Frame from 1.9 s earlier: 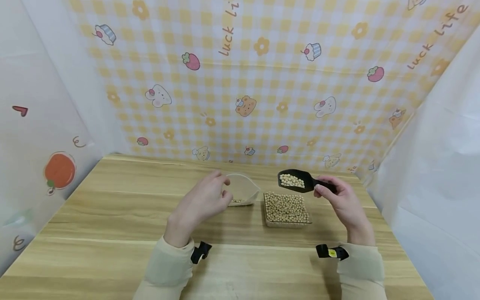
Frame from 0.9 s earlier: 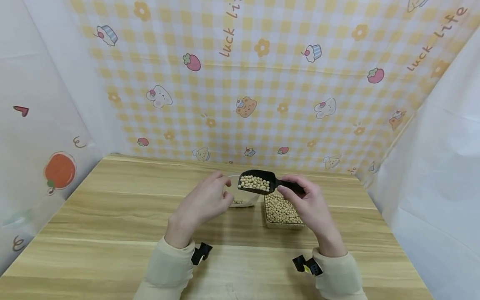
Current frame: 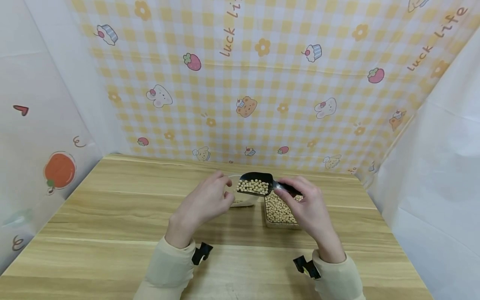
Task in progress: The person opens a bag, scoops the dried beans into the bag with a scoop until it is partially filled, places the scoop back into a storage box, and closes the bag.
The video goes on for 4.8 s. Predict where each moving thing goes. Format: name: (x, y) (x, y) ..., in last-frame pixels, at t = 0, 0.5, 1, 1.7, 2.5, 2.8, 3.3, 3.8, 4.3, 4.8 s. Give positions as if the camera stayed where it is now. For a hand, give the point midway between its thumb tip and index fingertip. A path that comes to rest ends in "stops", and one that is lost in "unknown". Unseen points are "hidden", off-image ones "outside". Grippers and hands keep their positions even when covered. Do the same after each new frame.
black plastic scoop: (262, 184) (262, 184) (264, 182) (276, 178) (314, 203) (317, 203) (308, 203) (302, 204) stops
right hand: (274, 189) (273, 189) (275, 188) (290, 185) (320, 204) (321, 205) (312, 204) (308, 205) (305, 208) (303, 209)

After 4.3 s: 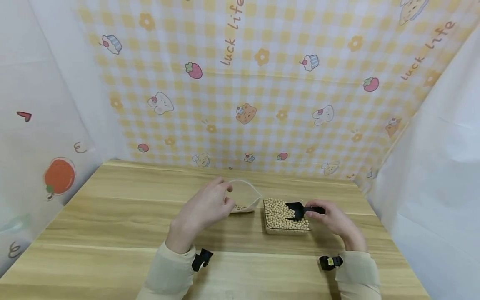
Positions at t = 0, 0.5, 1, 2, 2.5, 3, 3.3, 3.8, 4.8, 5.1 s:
black plastic scoop: (300, 210) (299, 211) (300, 211) (306, 204) (306, 195) (299, 192) (286, 190) (264, 190) stops
right hand: (304, 213) (302, 214) (304, 213) (317, 206) (320, 197) (315, 193) (301, 192) (277, 193) (273, 195) (273, 196)

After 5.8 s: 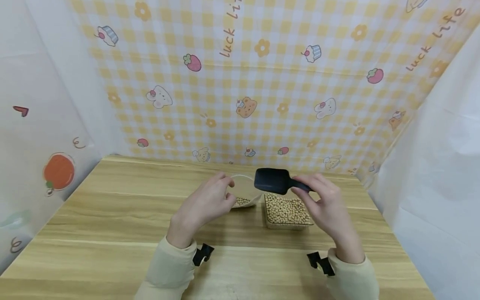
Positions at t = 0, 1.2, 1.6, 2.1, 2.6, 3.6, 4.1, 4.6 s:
black plastic scoop: (277, 181) (308, 196) (312, 201) (306, 201) (303, 204) stops
right hand: (291, 187) (313, 197) (315, 201) (309, 200) (307, 204) stops

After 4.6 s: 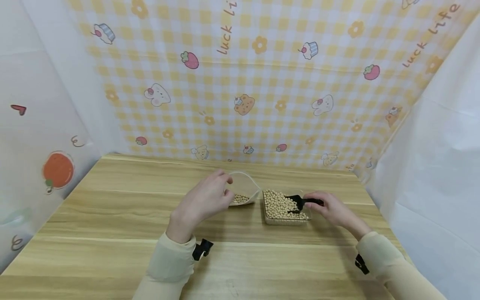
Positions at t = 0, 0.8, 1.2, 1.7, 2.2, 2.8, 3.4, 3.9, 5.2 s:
black plastic scoop: (300, 203) (303, 202) (304, 202) (306, 197) (309, 189) (291, 176) (271, 169) (262, 177) (260, 179)
right hand: (303, 203) (310, 201) (312, 202) (316, 198) (320, 192) (304, 180) (286, 172) (275, 178) (271, 182)

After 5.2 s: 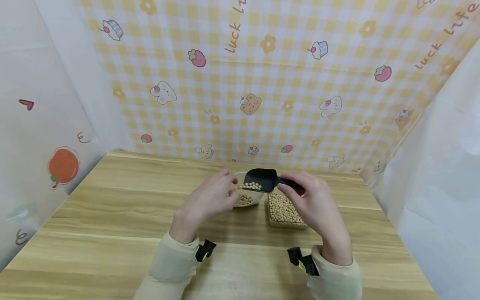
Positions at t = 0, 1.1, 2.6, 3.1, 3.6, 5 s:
black plastic scoop: (266, 180) (276, 178) (320, 203) (316, 205) (307, 207) (304, 208)
right hand: (277, 184) (288, 183) (329, 203) (322, 207) (313, 207) (309, 208)

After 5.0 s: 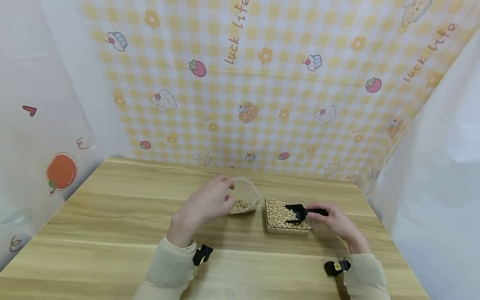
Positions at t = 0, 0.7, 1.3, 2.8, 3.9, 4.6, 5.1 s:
black plastic scoop: (301, 213) (303, 212) (304, 207) (293, 187) (261, 190) (262, 190) (292, 187)
right hand: (305, 214) (309, 213) (315, 210) (308, 191) (269, 193) (272, 193) (303, 192)

